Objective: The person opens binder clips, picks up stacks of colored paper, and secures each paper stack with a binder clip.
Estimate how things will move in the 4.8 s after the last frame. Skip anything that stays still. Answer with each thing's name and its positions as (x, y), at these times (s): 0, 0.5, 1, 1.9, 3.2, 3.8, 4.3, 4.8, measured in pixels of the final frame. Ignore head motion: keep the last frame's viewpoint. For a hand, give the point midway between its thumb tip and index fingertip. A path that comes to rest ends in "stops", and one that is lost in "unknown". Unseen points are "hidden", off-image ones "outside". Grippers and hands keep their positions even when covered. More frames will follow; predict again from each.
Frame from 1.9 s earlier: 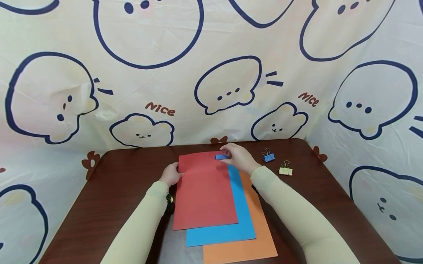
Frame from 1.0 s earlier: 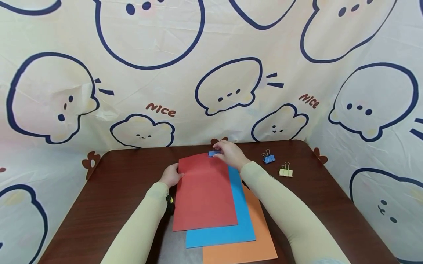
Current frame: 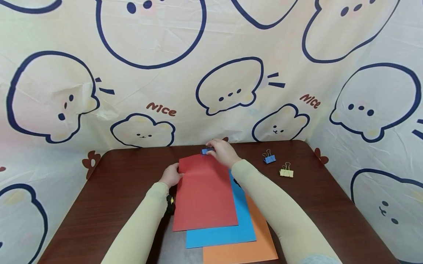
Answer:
right hand: (202, 150) (201, 151) (200, 153) (200, 154) (201, 153) (201, 153) (204, 154) (211, 160)

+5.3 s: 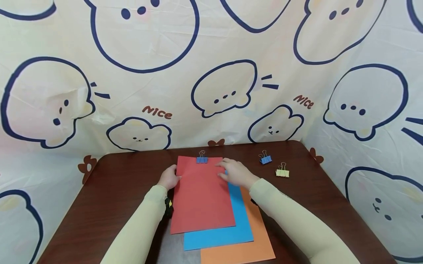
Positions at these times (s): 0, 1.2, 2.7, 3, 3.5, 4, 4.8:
left hand: (177, 174) (175, 172) (174, 171) (183, 179) (198, 203) (201, 214) (201, 215)
right hand: (213, 171) (218, 193) (221, 203) (221, 204) (222, 204) stops

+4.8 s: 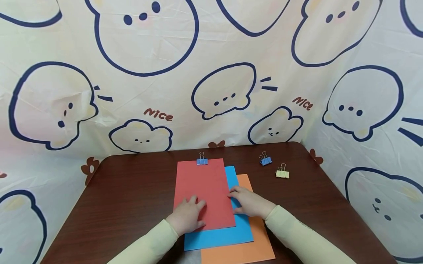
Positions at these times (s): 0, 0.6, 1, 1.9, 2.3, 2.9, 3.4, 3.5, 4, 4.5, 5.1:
blue binder clip: (202, 161) (201, 161) (198, 161) (183, 159) (178, 159) (173, 159) (164, 159) (162, 159) (156, 158) (150, 158) (142, 158)
red paper stack: (202, 194) (199, 194) (195, 194) (181, 191) (175, 190) (167, 190) (157, 189) (155, 189) (148, 188) (139, 188) (130, 188)
left hand: (201, 215) (199, 215) (194, 213) (178, 209) (172, 207) (165, 206) (157, 204) (156, 203) (148, 203) (140, 202) (132, 201)

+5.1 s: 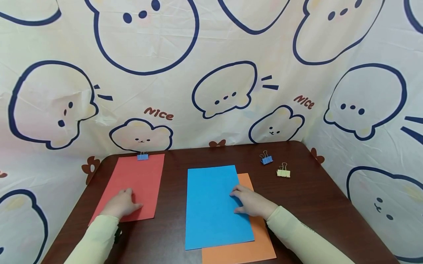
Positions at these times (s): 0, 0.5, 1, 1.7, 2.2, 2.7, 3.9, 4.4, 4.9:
red paper stack: (131, 187) (127, 187) (124, 188) stops
left hand: (133, 201) (128, 201) (126, 202) (124, 203) (123, 202) (125, 199) (193, 218) (199, 226) (198, 228)

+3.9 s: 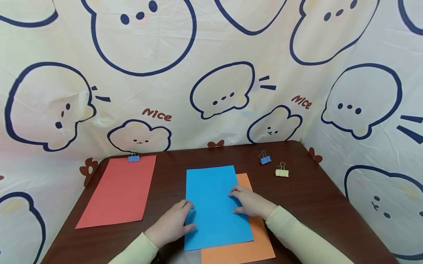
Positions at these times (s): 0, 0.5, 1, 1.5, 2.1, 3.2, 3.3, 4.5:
left hand: (192, 219) (198, 227) stops
right hand: (226, 204) (226, 204) (226, 204) (226, 204) (225, 204) (245, 171) (249, 168) (277, 164)

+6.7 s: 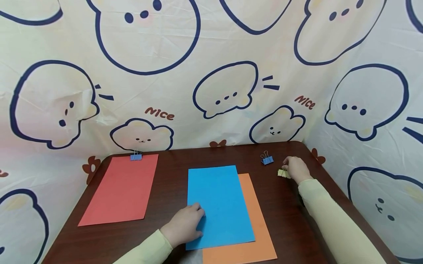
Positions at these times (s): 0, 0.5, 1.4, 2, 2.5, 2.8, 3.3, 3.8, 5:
yellow binder clip: (284, 173) (284, 174) (277, 173) (277, 171) stops
right hand: (279, 166) (280, 166) (275, 167) (273, 170) stops

